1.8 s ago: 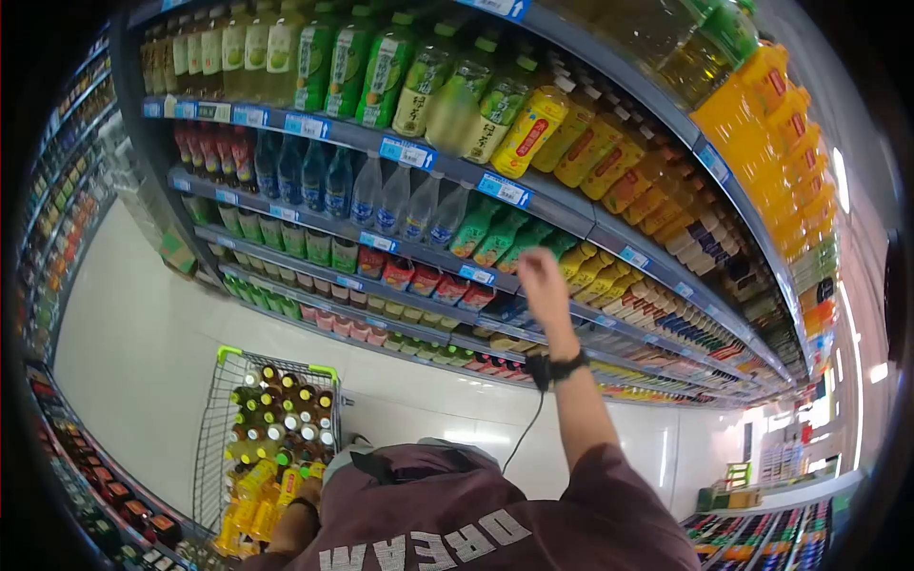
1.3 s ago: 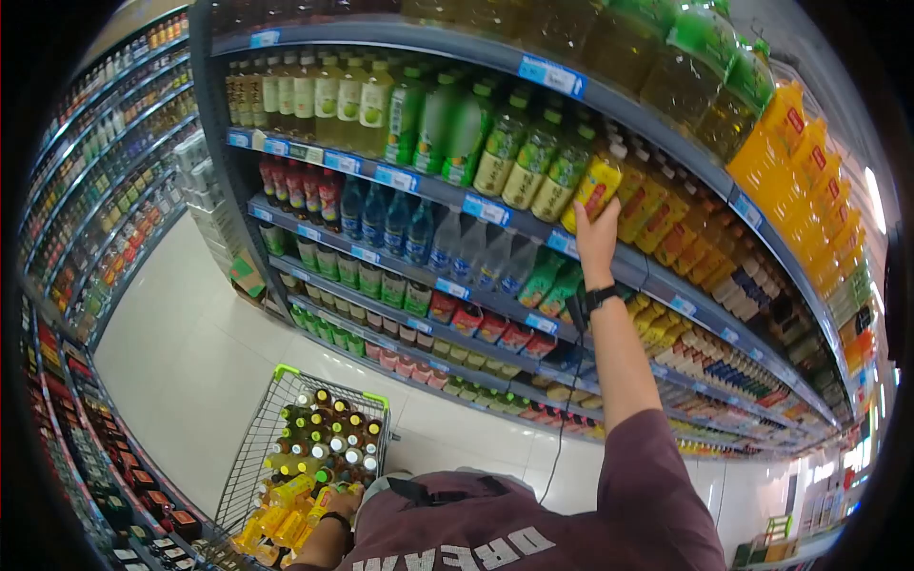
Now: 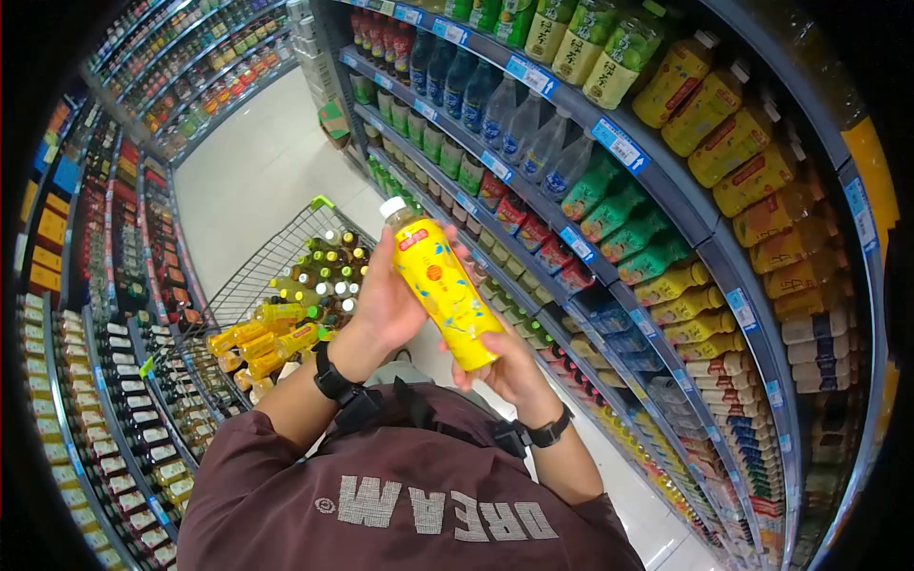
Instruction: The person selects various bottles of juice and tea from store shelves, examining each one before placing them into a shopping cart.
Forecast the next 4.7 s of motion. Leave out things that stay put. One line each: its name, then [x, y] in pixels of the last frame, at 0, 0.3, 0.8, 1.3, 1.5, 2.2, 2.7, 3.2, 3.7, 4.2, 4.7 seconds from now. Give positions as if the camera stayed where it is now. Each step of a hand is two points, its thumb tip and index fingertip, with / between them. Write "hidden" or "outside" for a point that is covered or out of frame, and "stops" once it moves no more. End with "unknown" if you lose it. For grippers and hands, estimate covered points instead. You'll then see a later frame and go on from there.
yellow iced tea bottle with white cap: [443, 285] [422, 303] [404, 282] [285, 324] [302, 328] [307, 318] hidden hidden hidden hidden hidden
green plum tea bottle with cream label: [624, 60] [624, 60] [624, 60] [624, 60] [624, 60] [624, 60] [624, 60] [631, 62] [509, 172] [432, 250] [458, 264]
left hand: [386, 228]/[440, 224] [429, 323]/[443, 289] [411, 316]/[411, 289] [281, 334]/[280, 319] [294, 341]/[293, 330] [308, 316]/[307, 313] [314, 273]/[313, 258] [318, 276]/[315, 240] [345, 192]/[396, 178] [421, 200]/[421, 190] [449, 230]/[464, 214]
right hand: [482, 330]/[453, 311] [481, 310]/[432, 341] [423, 322]/[407, 340] [514, 351]/[525, 348] [509, 386]/[519, 386] [456, 354]/[465, 353] [538, 202]/[566, 189] [599, 73]/[649, 79] [553, 190]/[505, 179] [440, 318]/[478, 252] [496, 314]/[479, 288]

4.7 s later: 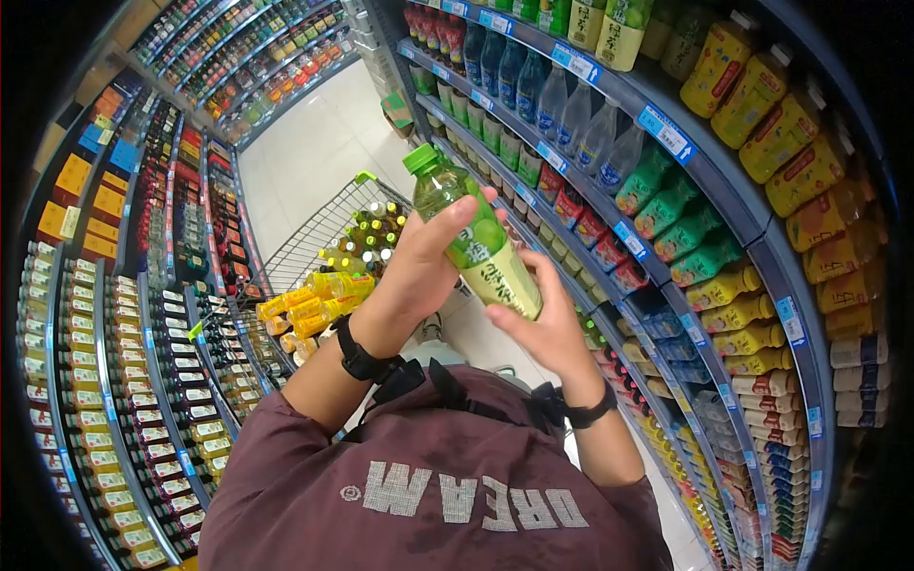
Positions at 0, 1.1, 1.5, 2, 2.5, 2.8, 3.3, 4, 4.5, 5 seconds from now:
green plum tea bottle with cream label: [476, 237] [474, 222] [365, 287] [388, 294] [390, 293] [387, 285] [376, 292] stops
green plum tea bottle with cream label: [623, 31] [623, 31] [623, 31] [623, 31] [623, 31] [623, 31] [623, 31] [589, 21] [402, 187] [403, 195]
left hand: [457, 197]/[483, 185] [467, 230]/[481, 222] [360, 286]/[354, 275] [375, 279]/[365, 284] [365, 290]/[361, 287] [358, 283]/[354, 277] [365, 278]/[353, 274] [385, 232]/[391, 225] [363, 114]/[390, 119] [355, 157]/[410, 149]
right hand: [511, 291]/[501, 265] [515, 268]/[494, 274] [551, 299]/[546, 302] [525, 288]/[524, 291] [506, 281]/[503, 284] [493, 278]/[491, 281] [526, 189]/[530, 188] [543, 38]/[592, 13] [426, 195]/[412, 209] [462, 197]/[406, 239]

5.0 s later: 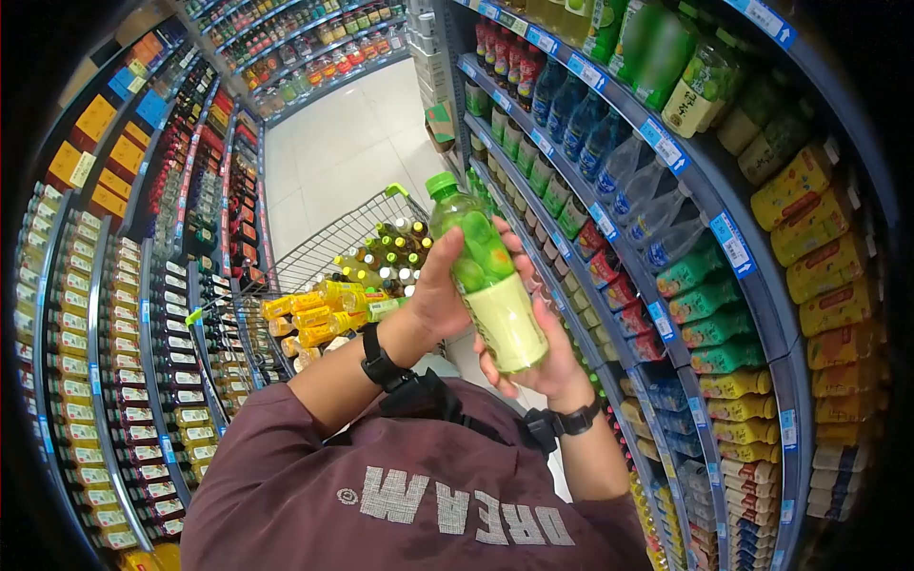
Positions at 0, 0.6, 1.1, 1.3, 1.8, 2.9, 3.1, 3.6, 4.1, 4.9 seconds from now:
green plum tea bottle with cream label: [488, 276] [472, 280] [373, 280] [373, 286] [376, 271] hidden hidden [351, 259] stops
green plum tea bottle with cream label: [703, 86] [703, 86] [703, 86] [703, 86] [703, 86] [655, 46] [496, 62] [380, 107] [399, 147] [338, 255]
left hand: [449, 226]/[507, 226] [476, 262]/[486, 265] [379, 290]/[375, 278] [375, 298]/[371, 283] [381, 291]/[378, 281] [359, 265]/[362, 244] [389, 211]/[396, 201] [426, 121]/[469, 148] [430, 157]/[464, 171] [389, 257]/[404, 269]
right hand: [550, 292]/[481, 322] [528, 322]/[524, 348] [551, 483]/[544, 498] [531, 487]/[522, 494] [539, 423]/[537, 424] [622, 61]/[689, 56] [491, 95]/[571, 86] [450, 167]/[421, 168] [484, 216]/[432, 219] [412, 308]/[419, 312]

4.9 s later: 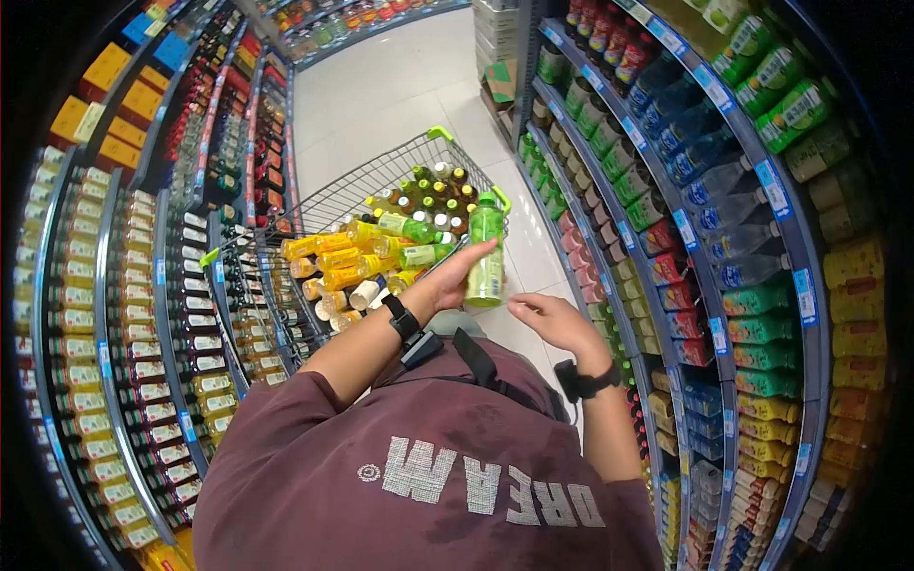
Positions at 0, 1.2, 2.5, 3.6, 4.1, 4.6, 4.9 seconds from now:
green plum tea bottle with cream label: [486, 253] [402, 206] [423, 152] stops
bright green kumquat lemon bottle: [797, 114] [797, 114] [800, 116] [610, 116] [616, 163] [589, 216] [578, 216]
wire shopping cart with green corners: [368, 243] [368, 243] [400, 185] [400, 176] stops
left hand: [492, 239]/[503, 253] [391, 203]/[402, 192] [480, 200]/[483, 195] [574, 80]/[619, 112] [619, 124]/[629, 133] [594, 164]/[599, 167] [586, 245]/[599, 239]
right hand: [518, 303]/[516, 303] [568, 387]/[565, 390] [777, 117]/[811, 146] [640, 135]/[615, 124] [606, 222]/[609, 184] [603, 263]/[584, 241] [612, 247]/[564, 250]

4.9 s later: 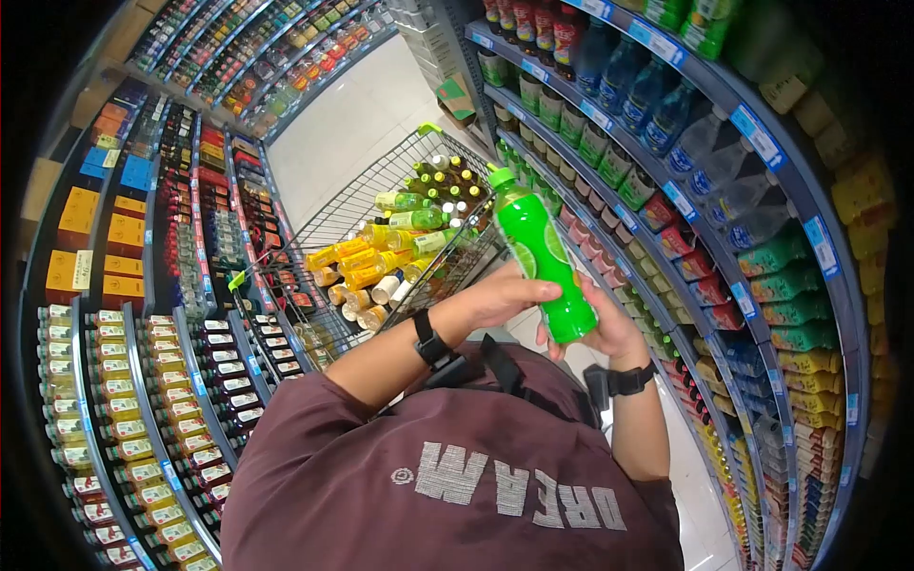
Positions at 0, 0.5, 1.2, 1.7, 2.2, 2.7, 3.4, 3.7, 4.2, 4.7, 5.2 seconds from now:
bright green kumquat lemon bottle: [541, 257] [391, 191] [358, 216] [345, 217] stops
bright green kumquat lemon bottle: [708, 24] [708, 24] [708, 24] [708, 24] outside [498, 163] [488, 188] [516, 166] [396, 193] [397, 215] [378, 206]
left hand: [554, 291]/[574, 269] [389, 217]/[376, 208] [357, 229]/[351, 218] [424, 167]/[434, 159] [429, 166]/[436, 160] [448, 124]/[505, 111] [435, 140]/[473, 134] [530, 178]/[540, 166] [392, 200]/[389, 181] [386, 219]/[382, 200] [394, 202]/[394, 181]
right hand: [586, 279]/[540, 293] [604, 429]/[602, 429] [620, 313]/[620, 316] [702, 37]/[733, 38] [674, 2]/[729, 8] [534, 166]/[505, 189] [513, 227]/[512, 204] [544, 198]/[525, 194] [628, 297]/[637, 304] [611, 328]/[610, 335] outside

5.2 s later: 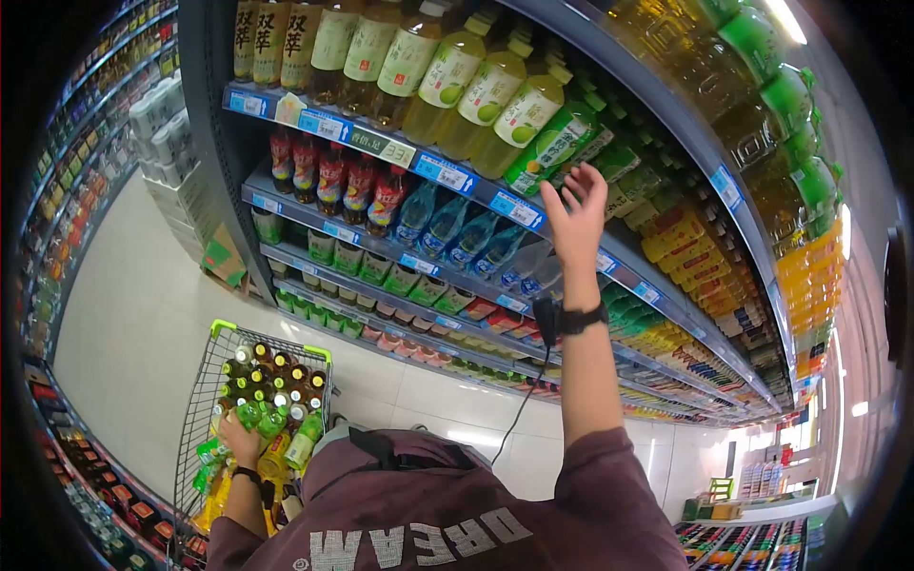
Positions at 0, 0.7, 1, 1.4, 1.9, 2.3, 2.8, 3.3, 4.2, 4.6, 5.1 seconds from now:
bright green kumquat lemon bottle: [228, 440] [207, 432] stops
bright green kumquat lemon bottle: [553, 146] [495, 268] [377, 404] [445, 401] [462, 448] [474, 449] [444, 402] [292, 401] [285, 389] [275, 383] hidden
pale yellow tea bottle with white label: [523, 120] [523, 120] [523, 120] [523, 120] [523, 120] [523, 120] [523, 120] [523, 120] [523, 120] [531, 118] [384, 339]
left hand: [251, 434]/[235, 411] [272, 364]/[282, 338] [342, 369]/[381, 316] [423, 365]/[426, 334] [455, 429]/[444, 412] [485, 449]/[478, 421] [461, 411]/[434, 387] [298, 419]/[281, 397] [289, 407]/[274, 382] [284, 383]/[277, 362] [288, 374]/[343, 310]
right hand: [544, 186]/[579, 169] [537, 279]/[464, 264] [425, 390]/[365, 409] [481, 444]/[448, 405] [482, 484]/[476, 435] [513, 429]/[477, 453] [461, 432]/[449, 427] [495, 455]/[493, 453] [519, 212]/[536, 195] [493, 134]/[524, 135] [413, 392]/[388, 335]

